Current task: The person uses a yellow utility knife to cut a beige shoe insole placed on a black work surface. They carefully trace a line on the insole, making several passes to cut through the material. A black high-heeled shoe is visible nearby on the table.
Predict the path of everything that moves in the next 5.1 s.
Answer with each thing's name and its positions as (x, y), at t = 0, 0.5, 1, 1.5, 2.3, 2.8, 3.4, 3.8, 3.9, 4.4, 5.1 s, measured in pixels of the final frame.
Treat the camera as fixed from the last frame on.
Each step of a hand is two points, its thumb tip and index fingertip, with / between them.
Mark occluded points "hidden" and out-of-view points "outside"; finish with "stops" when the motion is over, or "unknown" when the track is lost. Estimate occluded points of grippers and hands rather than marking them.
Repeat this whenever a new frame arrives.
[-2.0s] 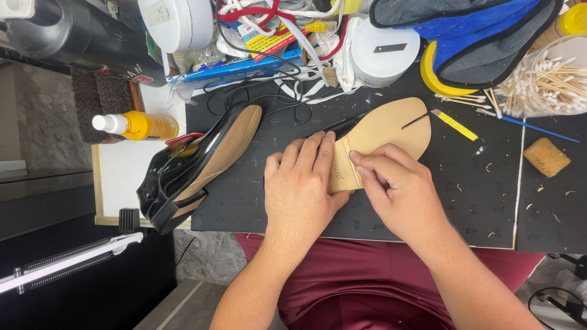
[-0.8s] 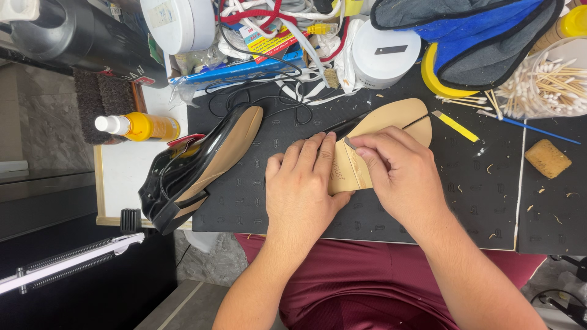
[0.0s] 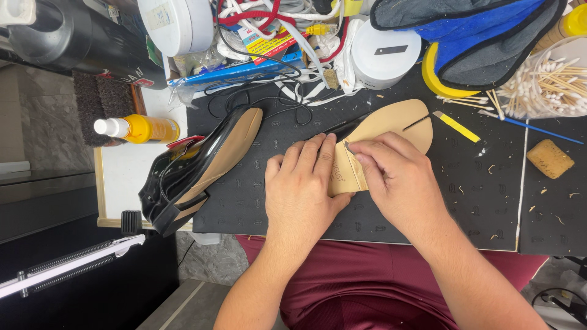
black shoe with beige split-toe sole: (354, 158) (357, 147) (358, 145) (359, 145) (360, 149) (361, 151) (354, 150) (352, 146) stops
small gray metal blade: (349, 148) (351, 151) (352, 155) (352, 158) (374, 145) (373, 143) (364, 146) (354, 138) (351, 135) stops
left hand: (345, 194)/(329, 136) (346, 194)/(329, 135) (345, 197)/(329, 136) (345, 196)/(331, 131) (351, 163)/(347, 157) (355, 173)/(343, 157) (351, 198)/(327, 140) (335, 177)/(330, 117) (336, 176)/(329, 115) (337, 179)/(329, 114) (338, 181)/(328, 117)
right hand: (361, 156)/(353, 144) (365, 162)/(356, 150) (364, 166)/(356, 153) (360, 170)/(356, 156) (378, 155)/(377, 139) (378, 155)/(375, 138) (375, 152)/(370, 140) (365, 144)/(358, 130) (363, 142)/(356, 128) (359, 142)/(349, 128) (360, 145)/(349, 128)

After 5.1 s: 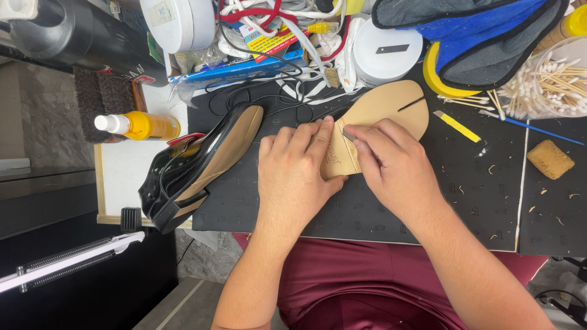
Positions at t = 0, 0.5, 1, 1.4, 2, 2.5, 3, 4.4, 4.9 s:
small gray metal blade: (348, 134) (348, 136) (349, 140) (350, 143) (352, 139) (350, 141) (351, 146) (353, 152) (354, 154)
right hand: (360, 145)/(350, 128) (358, 149)/(348, 132) (357, 151)/(350, 139) (356, 154)/(351, 144) (362, 148)/(353, 132) (358, 156)/(350, 136) (355, 158)/(354, 150) (357, 165)/(357, 158) (357, 168)/(358, 161)

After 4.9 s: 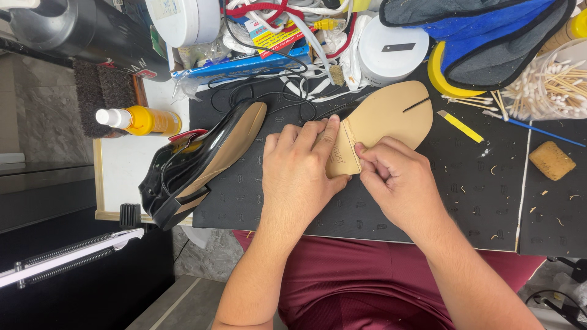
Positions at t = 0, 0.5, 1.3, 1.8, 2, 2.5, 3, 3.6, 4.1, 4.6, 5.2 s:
small gray metal blade: (358, 152) (359, 156) (361, 152) (359, 150) (357, 151) (357, 153) (359, 157) (360, 161) (361, 164) stops
right hand: (361, 166)/(362, 159) (362, 169)/(367, 167) (370, 165)/(363, 147) (368, 162)/(362, 145) (367, 163)/(359, 145) (359, 166)/(360, 156) (363, 171)/(363, 165) (364, 174)/(366, 171) (363, 176)/(366, 174) (364, 179)/(369, 179) (368, 179)/(364, 164)

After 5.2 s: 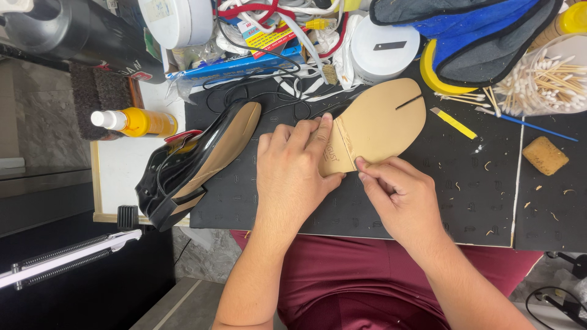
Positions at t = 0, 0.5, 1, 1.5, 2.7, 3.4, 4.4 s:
small gray metal blade: (358, 166) (358, 169) (357, 169) (357, 168) (358, 166) (358, 168) (372, 156)
right hand: (363, 178)/(359, 163) (363, 180)/(359, 164) (362, 178)/(358, 167) (361, 176)/(356, 166) (363, 179)/(358, 170) (368, 180)/(362, 178) (384, 167)/(375, 152)

